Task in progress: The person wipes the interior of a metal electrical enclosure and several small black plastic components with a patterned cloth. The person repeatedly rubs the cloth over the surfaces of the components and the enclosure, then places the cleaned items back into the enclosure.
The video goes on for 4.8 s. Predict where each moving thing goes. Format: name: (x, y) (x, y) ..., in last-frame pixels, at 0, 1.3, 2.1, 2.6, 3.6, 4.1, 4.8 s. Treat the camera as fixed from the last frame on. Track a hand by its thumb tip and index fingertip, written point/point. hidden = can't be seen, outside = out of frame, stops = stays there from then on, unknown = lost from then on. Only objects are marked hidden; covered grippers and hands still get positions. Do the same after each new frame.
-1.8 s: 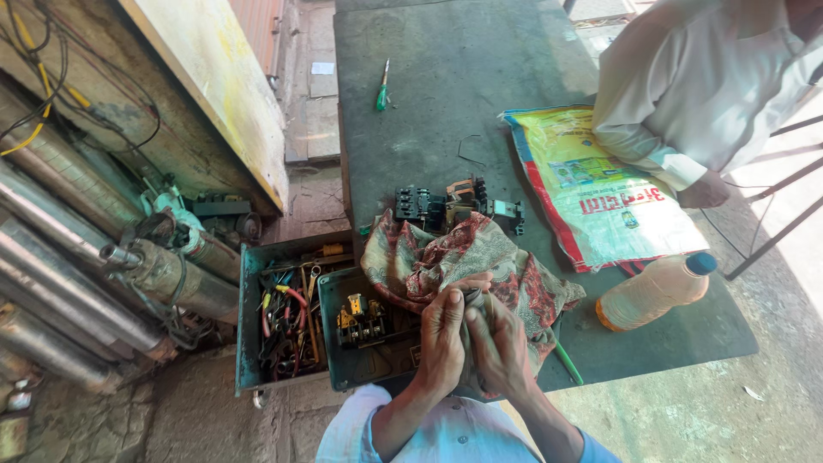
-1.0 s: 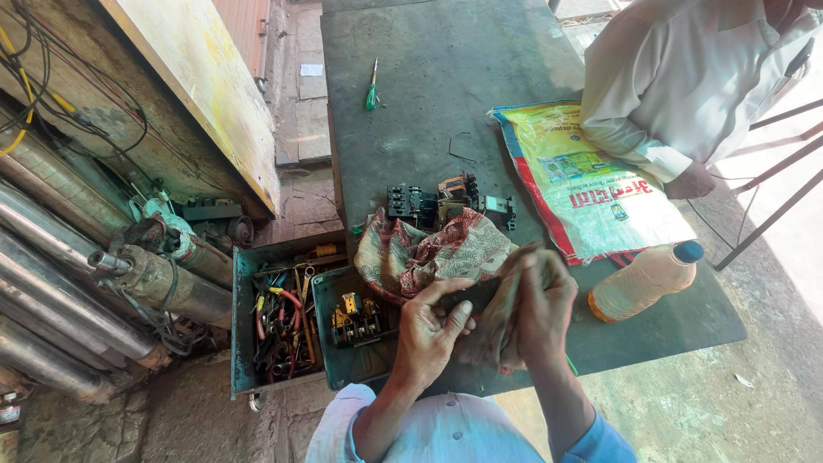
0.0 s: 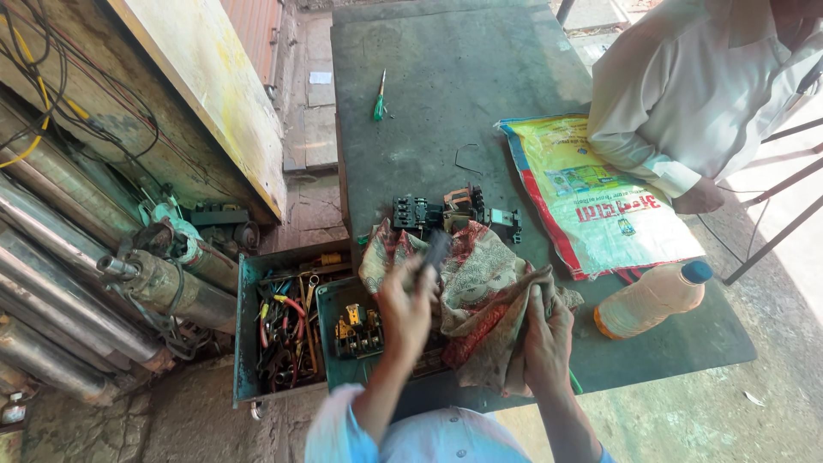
red and beige patterned cloth: (482, 296) (514, 218) (486, 235) (525, 213) (501, 288) (539, 272) (559, 269)
grey metal electrical enclosure: (418, 334) (428, 311) (427, 329) (437, 321) (421, 297) (419, 296) (418, 283)
small black plastic component: (436, 251) (425, 209) (425, 209) (425, 209) (425, 209) (425, 209) hidden
left hand: (430, 273)/(427, 258) (319, 297)/(330, 302) (323, 313)/(309, 292) (324, 310)/(307, 285) (356, 314)/(339, 285) (344, 286)/(334, 265) (341, 325)/(331, 308)
right hand: (535, 288)/(520, 276) (597, 147)/(585, 126) (514, 177)/(518, 173) (611, 172)/(612, 137) (382, 360)/(372, 346) (638, 302)/(597, 265) (643, 282)/(646, 260)

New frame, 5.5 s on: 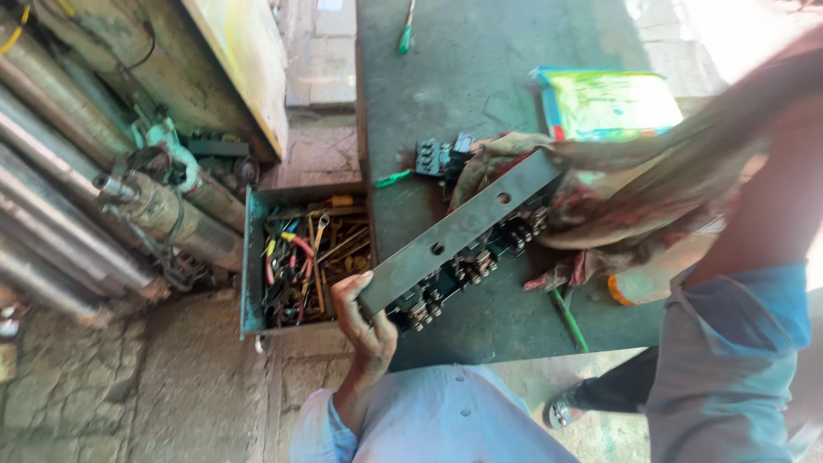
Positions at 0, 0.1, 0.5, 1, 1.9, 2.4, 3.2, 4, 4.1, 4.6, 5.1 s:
red and beige patterned cloth: (637, 193) (629, 195) (614, 194) (536, 259) (522, 275) (526, 279) (527, 270) (528, 277) (532, 273) (540, 265) (534, 274)
grey metal electrical enclosure: (465, 244) (466, 246) (453, 244) (460, 236) (449, 243) (466, 248) (463, 235) (457, 241) stops
left hand: (372, 294)/(366, 277) (370, 296)/(364, 278) (359, 294)/(352, 273) (375, 287)/(368, 260) (378, 291)/(373, 260) (386, 299)/(385, 262) (373, 288)/(374, 253) stops
right hand: (788, 30)/(780, 20) (770, 47)/(767, 40) (777, 134)/(787, 120) (449, 346)/(438, 327) (465, 369)/(482, 334) (412, 376)/(428, 357) (395, 354)/(413, 352) (416, 364)/(424, 364) (411, 365)/(425, 366) (477, 342)/(454, 348) (403, 345)/(409, 335)

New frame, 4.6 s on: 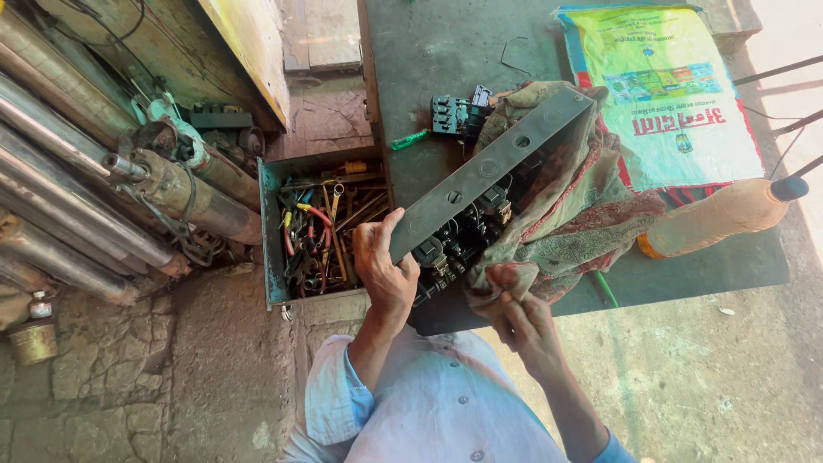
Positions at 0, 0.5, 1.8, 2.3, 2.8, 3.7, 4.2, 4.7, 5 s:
grey metal electrical enclosure: (489, 193) (488, 192) (477, 197) (478, 187) (468, 196) (476, 186) (477, 188) (475, 188) (482, 191)
right hand: (507, 295)/(484, 303) (432, 303)/(437, 293) (463, 298)/(460, 309) (438, 294)/(449, 291) (436, 296)/(454, 283) (458, 275)/(461, 273) (461, 279)/(464, 275) (453, 282)/(450, 260) (462, 272)/(452, 252)

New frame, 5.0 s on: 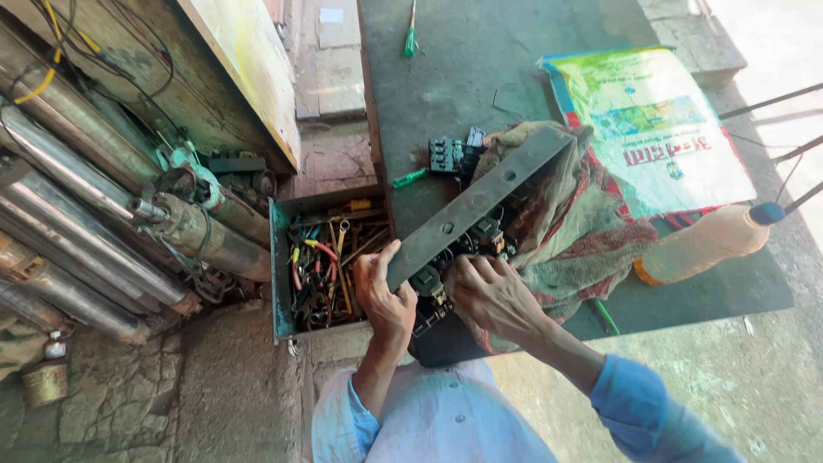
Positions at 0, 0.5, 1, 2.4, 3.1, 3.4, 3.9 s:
grey metal electrical enclosure: (478, 221) (477, 216) (472, 211) (484, 219) (469, 223) (460, 230) (455, 228)
left hand: (398, 276)/(394, 240) (441, 246)/(418, 215) (445, 239)/(422, 211) (456, 248)/(428, 219) (444, 235)/(418, 211) (436, 229)/(410, 210) (430, 227)/(405, 209)
right hand: (464, 299)/(453, 280) (458, 303)/(449, 284) (457, 284)/(463, 281) (465, 282)/(454, 278) (490, 285)/(478, 264) (464, 308)/(457, 288) (462, 288)/(460, 282)

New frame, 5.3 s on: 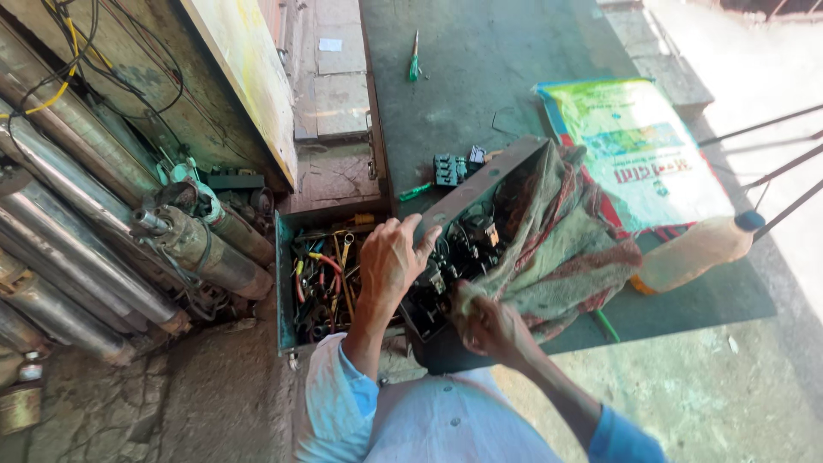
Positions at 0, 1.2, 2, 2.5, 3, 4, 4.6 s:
red and beige patterned cloth: (559, 247) (555, 241) (550, 242) (568, 236) (571, 236) (566, 239) (576, 220)
grey metal electrical enclosure: (460, 229) (467, 218) (478, 215) (483, 216) (490, 217) (493, 221) (497, 212)
left hand: (442, 227)/(416, 214) (453, 237)/(425, 217) (457, 238)/(428, 216) (458, 236)/(428, 209) (482, 214)/(455, 187) (495, 226)/(468, 195) (507, 203)/(479, 178)
right hand: (468, 320)/(472, 315) (453, 330)/(455, 320) (452, 340)/(454, 332) (522, 314)/(511, 296) (512, 302)/(510, 285) (487, 290)/(490, 276) (536, 280)/(532, 268)

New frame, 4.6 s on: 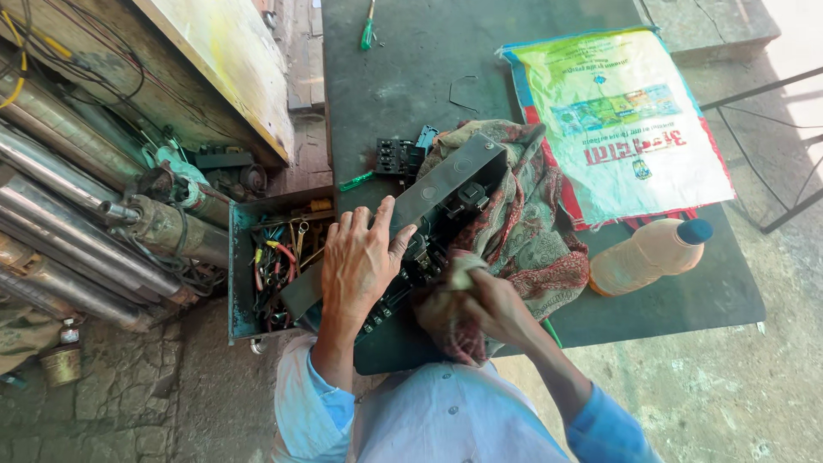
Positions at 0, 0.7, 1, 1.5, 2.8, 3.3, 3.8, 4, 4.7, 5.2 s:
red and beige patterned cloth: (517, 238) (511, 239) (512, 240) (515, 242) (510, 246) (509, 241) (506, 241) (506, 242) (512, 249) (505, 258)
grey metal electrical enclosure: (405, 238) (404, 232) (400, 233) (402, 235) (398, 239) (396, 238) (395, 242) (398, 241) (394, 249) (390, 249)
right hand: (467, 303)/(466, 288) (438, 294)/(436, 272) (453, 311)/(446, 283) (470, 323)/(453, 294) (435, 287)/(430, 267) (439, 282)/(432, 262) (443, 290)/(432, 275) (423, 280)/(422, 260) (436, 323)/(439, 311) (412, 318)/(409, 296)

